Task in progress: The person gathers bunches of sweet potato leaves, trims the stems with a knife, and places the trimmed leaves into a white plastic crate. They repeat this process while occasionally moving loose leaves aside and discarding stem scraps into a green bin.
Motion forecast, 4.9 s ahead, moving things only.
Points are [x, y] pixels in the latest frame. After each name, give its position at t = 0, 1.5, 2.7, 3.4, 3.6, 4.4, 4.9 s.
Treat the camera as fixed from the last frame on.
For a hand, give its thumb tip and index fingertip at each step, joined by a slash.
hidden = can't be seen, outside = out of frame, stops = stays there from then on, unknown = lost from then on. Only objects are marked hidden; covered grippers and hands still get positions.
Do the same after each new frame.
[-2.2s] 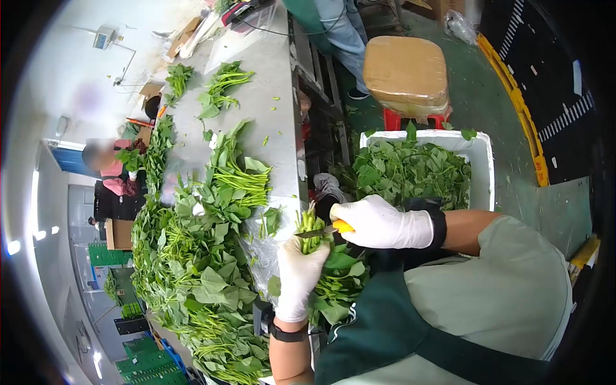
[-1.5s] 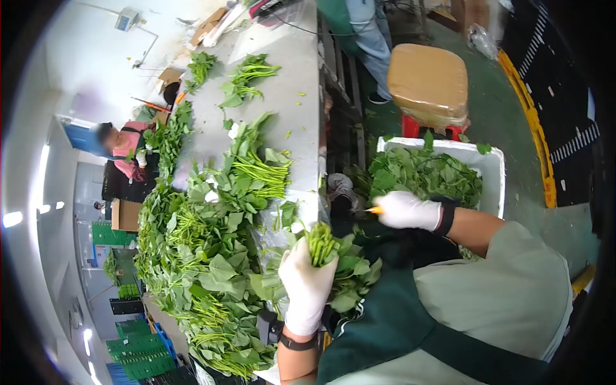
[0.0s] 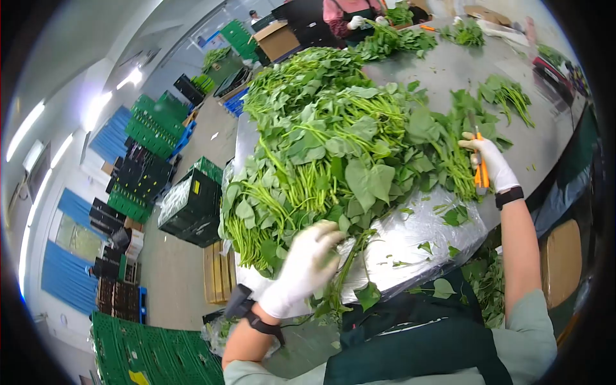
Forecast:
orange utility knife: [479, 162] [430, 260] [425, 259] [430, 259] [397, 253] [287, 226] [410, 256]
bunch of broad sweet potato leaves: [255, 239] [255, 239] [255, 239] [270, 246] [260, 247] [221, 290] [379, 307]
left hand: [337, 256]/[341, 235] [236, 245]/[250, 232] [235, 247]/[256, 242] [256, 249]/[267, 248] [239, 249]/[252, 243] [208, 276]/[203, 267] [389, 276]/[392, 248]
right hand: [469, 143]/[464, 136] [420, 266]/[414, 265] [417, 259]/[410, 258] [419, 261]/[413, 260] [381, 259]/[377, 260] [274, 233]/[266, 228] [392, 256]/[384, 241]

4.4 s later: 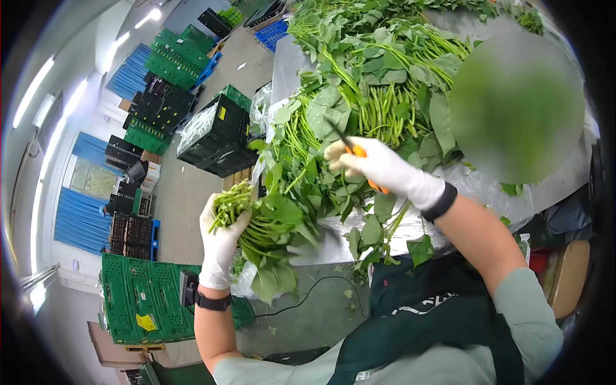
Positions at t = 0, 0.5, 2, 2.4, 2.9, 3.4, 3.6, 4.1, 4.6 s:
orange utility knife: [358, 154] [492, 217] [514, 256] [505, 273] [527, 287] [507, 275] [517, 292] [527, 274] [529, 280]
bunch of broad sweet potato leaves: [262, 231] [448, 266] [501, 262] [487, 273] [496, 287] [495, 294] [506, 292] [500, 297] [555, 257]
left hand: [246, 212]/[240, 199] [473, 235]/[477, 202] [518, 257]/[523, 246] [507, 275]/[505, 272] [521, 272]/[519, 264] [516, 278]/[517, 266] [525, 269]/[524, 261] [521, 268]/[524, 253] [568, 202]/[578, 185]
right hand: [342, 161]/[330, 153] [481, 212]/[472, 193] [512, 257]/[517, 250] [504, 273]/[504, 272] [527, 286]/[528, 284] [506, 276]/[505, 275] [513, 292]/[511, 293] [526, 274]/[531, 272] [528, 284]/[527, 281]

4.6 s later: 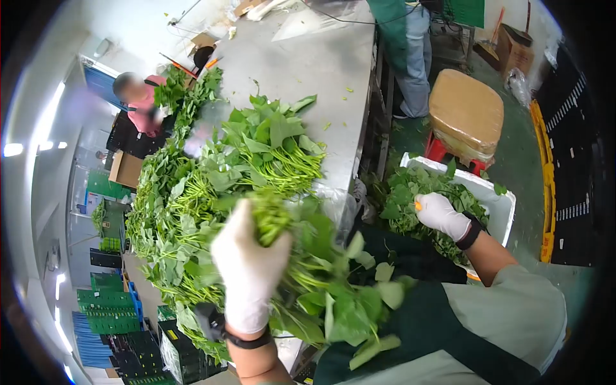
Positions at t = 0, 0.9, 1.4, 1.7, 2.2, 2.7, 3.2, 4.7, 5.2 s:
orange utility knife: [419, 205] [353, 187] [299, 225] [312, 234] [308, 218] [332, 226] [350, 239] [261, 192] [286, 162]
bunch of broad sweet potato leaves: [313, 269] [238, 171] stops
small bunch of leafy sprigs: hidden [302, 207] [286, 218] [293, 230] [302, 242] [321, 252] [269, 270] [264, 294] [260, 282]
left hand: [269, 231]/[262, 206] [250, 214]/[257, 197] [252, 227]/[259, 218] [271, 211]/[272, 216] [287, 229]/[283, 227] [316, 253]/[314, 243] [312, 273]/[324, 257] [289, 299]/[287, 293] [289, 290]/[287, 281]
right hand: [420, 210]/[419, 207] [348, 195]/[343, 187] [295, 230]/[292, 220] [308, 243]/[303, 229] [305, 223]/[302, 213] [312, 242]/[326, 242] [326, 259]/[332, 262] [258, 198]/[260, 191] [277, 171]/[279, 159]

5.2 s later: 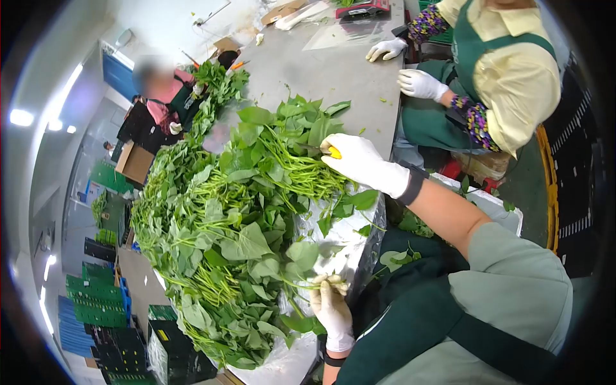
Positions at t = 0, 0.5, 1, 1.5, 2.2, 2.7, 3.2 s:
orange utility knife: [334, 152] [303, 169] [333, 222] [341, 243] [324, 255] [261, 233] [454, 328]
small bunch of leafy sprigs: [294, 274] [288, 288] [276, 275] [278, 271] [234, 358] [201, 343] [144, 298]
long-stemmed leafy sprig: hidden [260, 150] [263, 231] [266, 261] [227, 360] [196, 340] [140, 294]
left hand: [325, 283]/[323, 275] [322, 292]/[321, 286] [310, 264]/[307, 253] [311, 266]/[313, 260] [267, 335]/[265, 330] [223, 336]/[237, 330] [173, 290]/[174, 283]
right hand: [325, 159]/[326, 148] [299, 174]/[302, 168] [317, 240]/[316, 233] [326, 261]/[324, 254] [314, 273]/[318, 270] [251, 256]/[254, 253] [373, 80]/[372, 81]

